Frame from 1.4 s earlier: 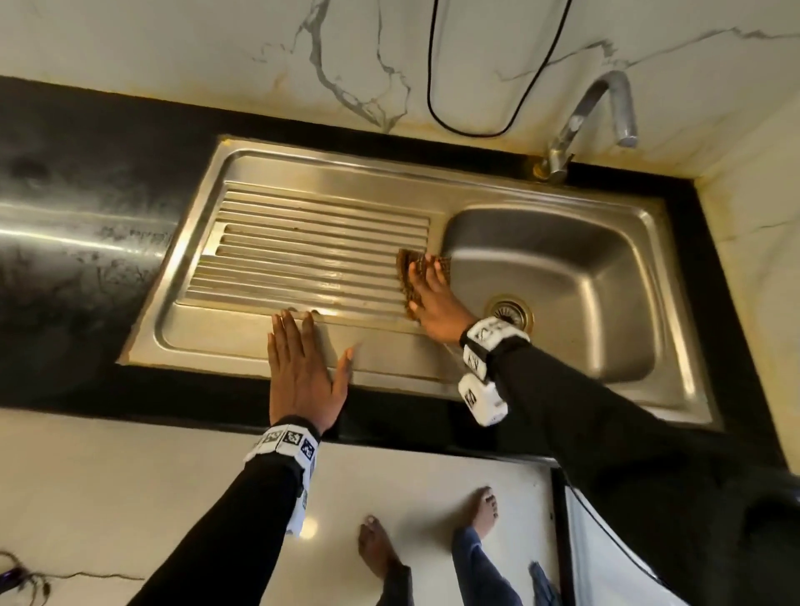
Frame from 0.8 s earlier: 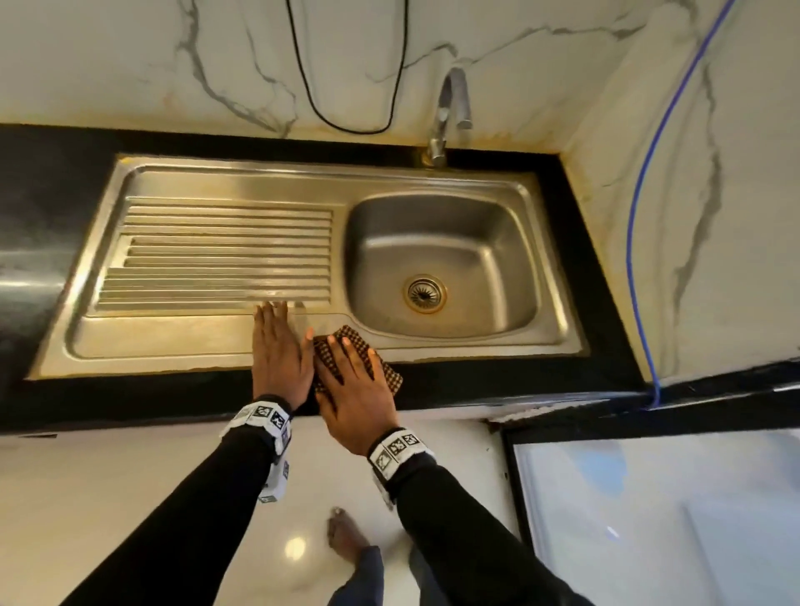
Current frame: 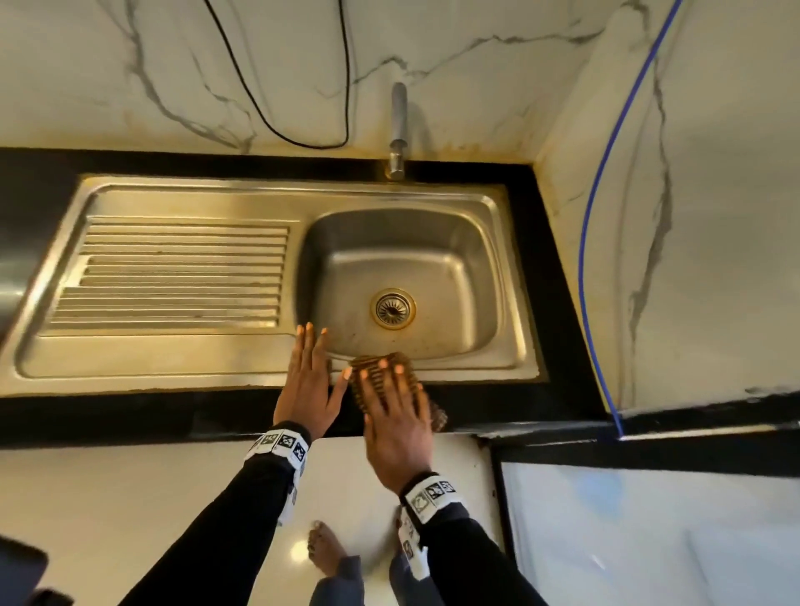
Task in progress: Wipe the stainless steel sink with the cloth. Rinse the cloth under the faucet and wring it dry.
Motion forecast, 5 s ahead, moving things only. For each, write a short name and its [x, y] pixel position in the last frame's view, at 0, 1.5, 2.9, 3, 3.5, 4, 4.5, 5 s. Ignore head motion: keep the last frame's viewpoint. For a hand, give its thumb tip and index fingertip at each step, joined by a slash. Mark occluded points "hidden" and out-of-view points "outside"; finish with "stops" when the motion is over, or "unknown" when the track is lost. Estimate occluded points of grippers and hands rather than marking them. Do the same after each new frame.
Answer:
brown checkered cloth: [392, 385] [392, 213] [378, 187] [376, 181] [403, 190] [365, 178] [412, 196] [383, 187]
left hand: [345, 369]/[321, 333] [396, 191]/[389, 186] [363, 175]/[365, 175] [364, 174]/[364, 160] [391, 184]/[390, 174] [351, 148]/[354, 154] [393, 155]/[396, 172] [373, 161]/[372, 168]
right hand: [369, 418]/[368, 372] [391, 193]/[401, 193] [370, 151]/[396, 159] [373, 153]/[400, 161] [408, 195]/[422, 186] [374, 164]/[386, 161] [423, 178]/[422, 173] [396, 180]/[401, 170]

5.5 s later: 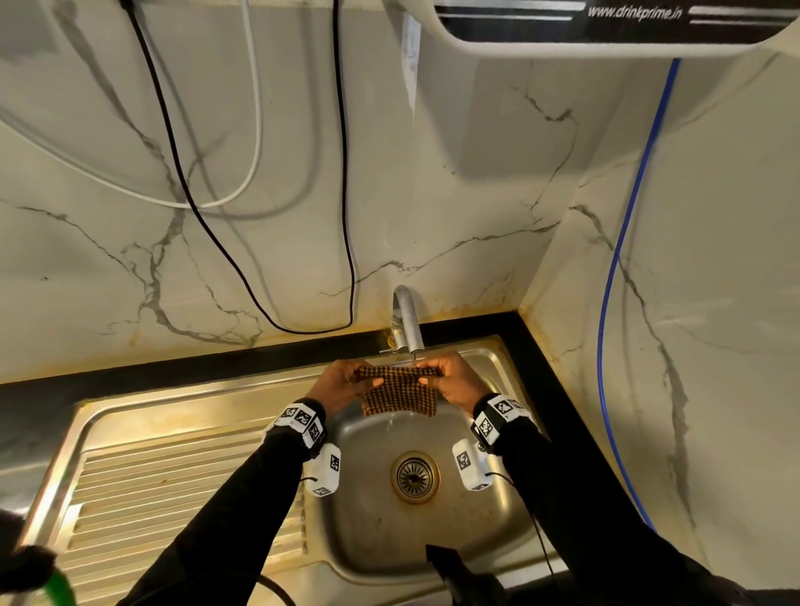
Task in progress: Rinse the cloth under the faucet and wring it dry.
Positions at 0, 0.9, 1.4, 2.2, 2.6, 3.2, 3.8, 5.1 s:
brown checkered cloth: [399, 390] [401, 378] [401, 385] [437, 381] [442, 382] [449, 374] [380, 389] [445, 377]
left hand: [379, 384]/[380, 384] [377, 380]/[376, 377] [378, 381]/[378, 380] [417, 374]/[411, 376] [421, 374]/[418, 368] [423, 362]/[420, 358] [349, 387]/[347, 381] [416, 378]/[417, 373]
right hand: [420, 379]/[412, 369] [429, 366]/[428, 361] [429, 371]/[417, 362] [466, 370]/[456, 361] [471, 369]/[463, 360] [474, 361]/[463, 348] [405, 374]/[397, 366] [472, 368]/[466, 356]

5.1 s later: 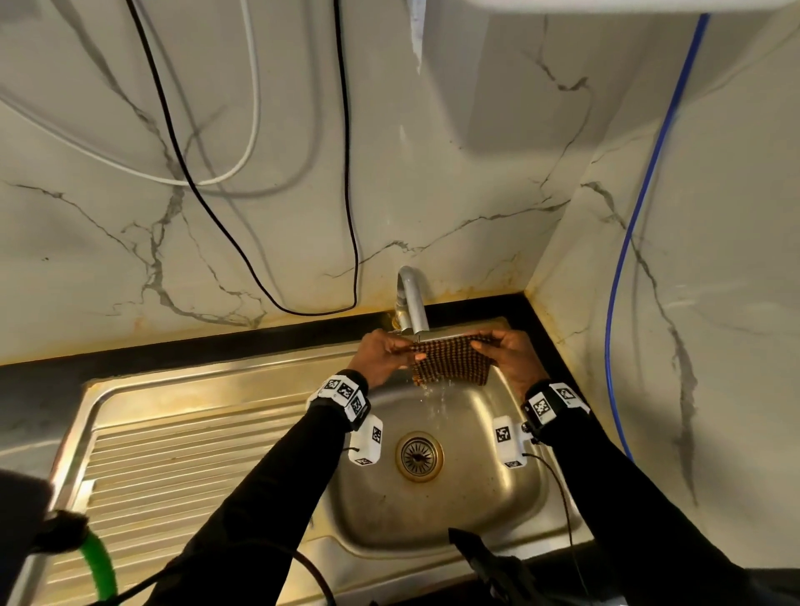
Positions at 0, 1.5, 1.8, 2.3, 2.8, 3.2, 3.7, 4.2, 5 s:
brown checkered cloth: [450, 359] [381, 362] [410, 360] [441, 361] [447, 360] [397, 364] [389, 364] [391, 363] [396, 361]
left hand: [420, 360]/[421, 355] [352, 360]/[355, 356] [384, 358]/[386, 353] [409, 358]/[416, 346] [417, 367]/[418, 356] [372, 364]/[372, 358] [363, 364]/[363, 354] [360, 365]/[362, 359] [366, 359]/[369, 347]
right hand: [478, 350]/[471, 338] [410, 352]/[407, 341] [441, 348]/[437, 337] [473, 352]/[470, 339] [467, 347]/[462, 336] [425, 351]/[420, 340] [420, 349]/[412, 339] [420, 347]/[414, 339] [430, 344]/[425, 336]

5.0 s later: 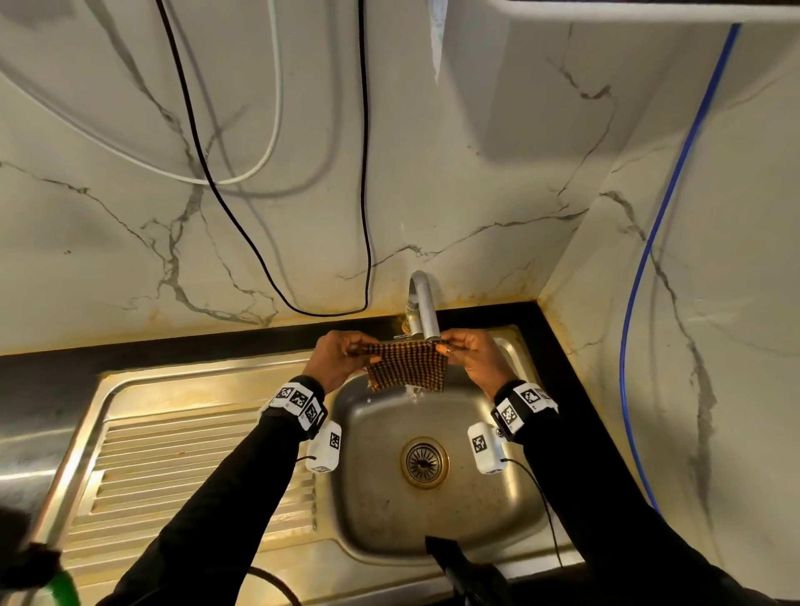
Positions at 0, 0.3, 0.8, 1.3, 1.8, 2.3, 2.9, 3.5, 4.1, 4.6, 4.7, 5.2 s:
brown checkered cloth: [406, 365] [447, 362] [451, 365] [403, 359] [462, 364] [397, 358] [401, 363] [424, 380] [426, 394] [435, 421] [434, 418] [428, 395]
left hand: [376, 362]/[380, 349] [415, 360]/[419, 350] [421, 354]/[422, 348] [377, 341]/[386, 338] [435, 347]/[430, 341] [366, 343]/[379, 342] [400, 334]/[398, 339] [415, 352]/[413, 369] [434, 377]/[424, 381] [410, 430]/[434, 395] [413, 416]/[431, 392] [417, 407]/[416, 408]
right hand: [441, 350]/[435, 341] [482, 347]/[476, 340] [485, 350]/[478, 344] [423, 353]/[424, 340] [466, 368]/[468, 351] [406, 355]/[415, 347] [419, 367]/[415, 367] [439, 380]/[433, 367] [416, 415]/[426, 391] [418, 441]/[421, 437] [421, 443]/[427, 436] [442, 403]/[438, 401]

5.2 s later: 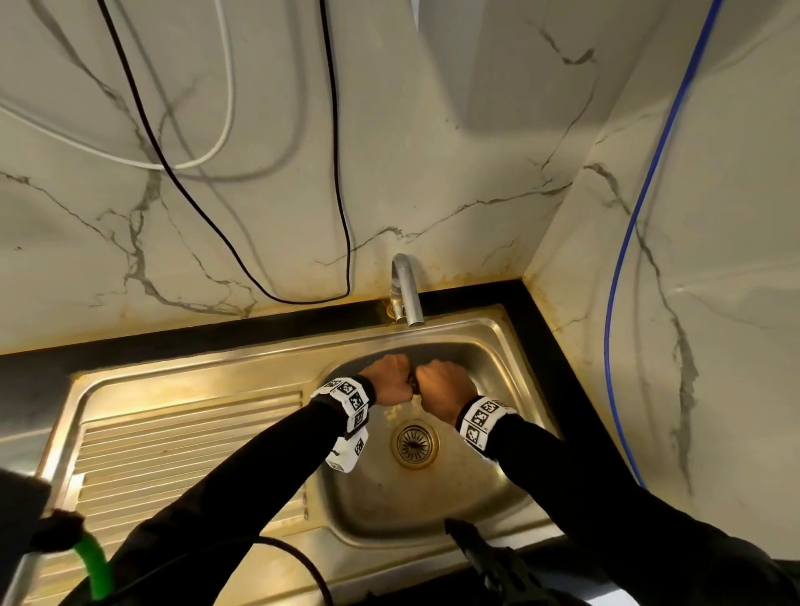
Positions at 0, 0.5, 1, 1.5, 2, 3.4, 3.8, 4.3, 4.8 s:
brown checkered cloth: [414, 381] [420, 383] [420, 393] [419, 404] [412, 403] [426, 331] [423, 388] [428, 393] [444, 429]
left hand: [403, 394]/[402, 395] [392, 422]/[409, 363] [415, 390]/[411, 386] [411, 416]/[408, 416] [405, 414]/[403, 381] [417, 365]/[424, 363] [421, 420]/[429, 420] [429, 429]/[434, 430] [445, 453]/[450, 460]
right hand: [428, 388]/[424, 386] [413, 398]/[411, 392] [414, 425]/[420, 417] [429, 407]/[427, 406] [420, 415]/[411, 392] [427, 327]/[431, 310] [435, 392]/[437, 381] [437, 400]/[445, 392] [450, 434]/[455, 428]

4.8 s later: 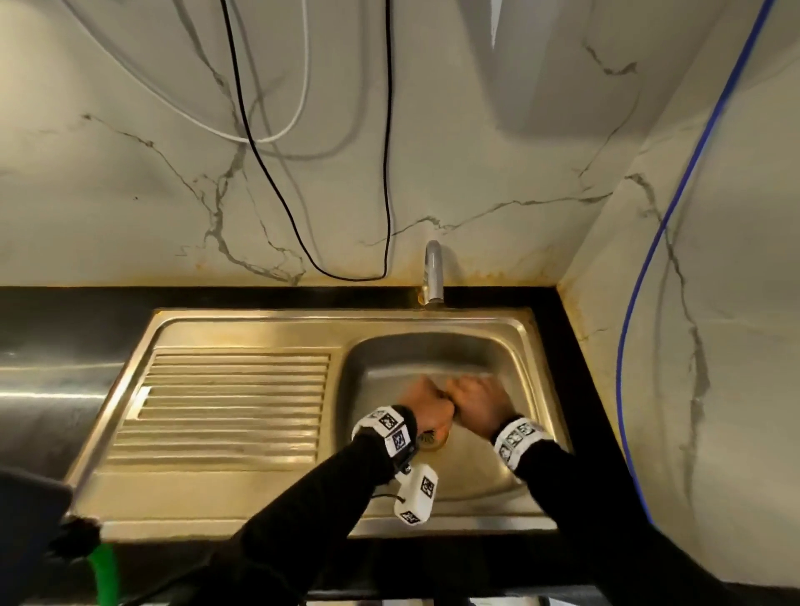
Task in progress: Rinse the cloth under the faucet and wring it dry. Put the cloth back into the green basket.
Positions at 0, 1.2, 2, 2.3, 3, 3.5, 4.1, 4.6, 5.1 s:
brown checkered cloth: [446, 397] outside outside outside outside outside outside outside outside
left hand: [443, 418]/[445, 422] outside outside outside outside outside outside outside outside
right hand: [451, 405]/[458, 402] [19, 551]/[3, 527] outside outside outside outside outside outside outside

